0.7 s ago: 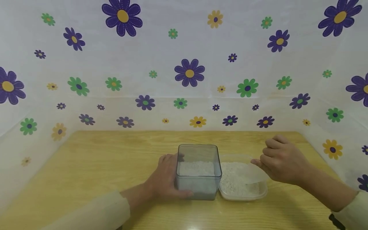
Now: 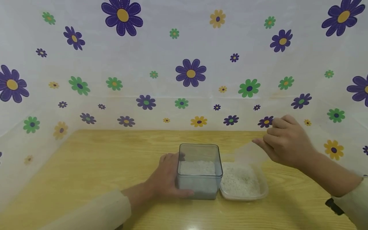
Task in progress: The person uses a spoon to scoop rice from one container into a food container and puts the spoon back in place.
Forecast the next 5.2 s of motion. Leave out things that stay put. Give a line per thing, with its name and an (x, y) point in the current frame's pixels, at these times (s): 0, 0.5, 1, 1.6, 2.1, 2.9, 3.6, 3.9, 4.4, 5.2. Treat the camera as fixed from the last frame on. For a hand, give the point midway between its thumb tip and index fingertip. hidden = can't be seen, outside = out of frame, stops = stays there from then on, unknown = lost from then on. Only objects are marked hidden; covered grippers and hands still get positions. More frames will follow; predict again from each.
translucent plastic scoop: (250, 154) (214, 155) (198, 173) (196, 171) (198, 167) (213, 154) (254, 150) (260, 159) (261, 165) (212, 157)
right hand: (253, 144) (216, 144) (199, 164) (200, 162) (206, 158) (226, 148) (263, 149) (267, 155) (264, 154) (218, 146)

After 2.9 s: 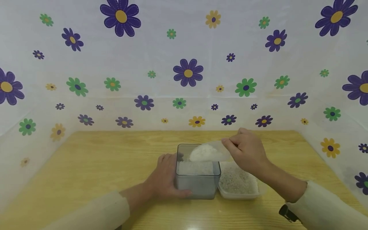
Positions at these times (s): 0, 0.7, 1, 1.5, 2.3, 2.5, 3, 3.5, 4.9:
translucent plastic scoop: (209, 151) (250, 147) (256, 156) (256, 162) (208, 154) (200, 157) (189, 166) stops
right hand: (222, 145) (258, 146) (263, 153) (259, 151) (214, 143) (201, 146) (185, 154) (190, 155) (188, 155)

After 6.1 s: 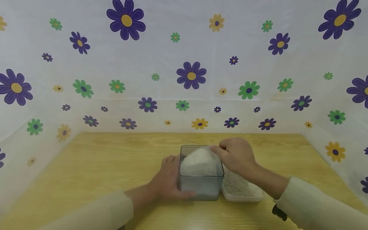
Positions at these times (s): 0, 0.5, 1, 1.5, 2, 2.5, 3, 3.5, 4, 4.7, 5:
translucent plastic scoop: (202, 158) (222, 145) (249, 148) (244, 165) (247, 168) (250, 169) (238, 143) (207, 163) (198, 170) (195, 168) (197, 167)
right hand: (211, 150) (231, 142) (254, 146) (252, 157) (252, 158) (253, 158) (245, 137) (207, 150) (200, 161) stops

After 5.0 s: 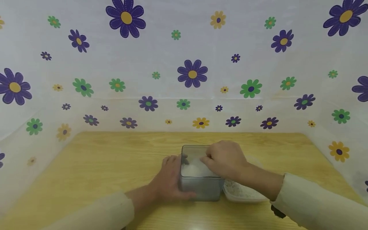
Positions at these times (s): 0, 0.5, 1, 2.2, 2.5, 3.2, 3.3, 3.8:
translucent plastic scoop: (198, 167) (202, 165) (206, 158) (250, 168) (250, 177) (256, 151) (245, 147) hidden
right hand: (201, 159) (209, 157) (217, 152) (259, 161) (259, 166) (261, 144) (251, 141) unknown

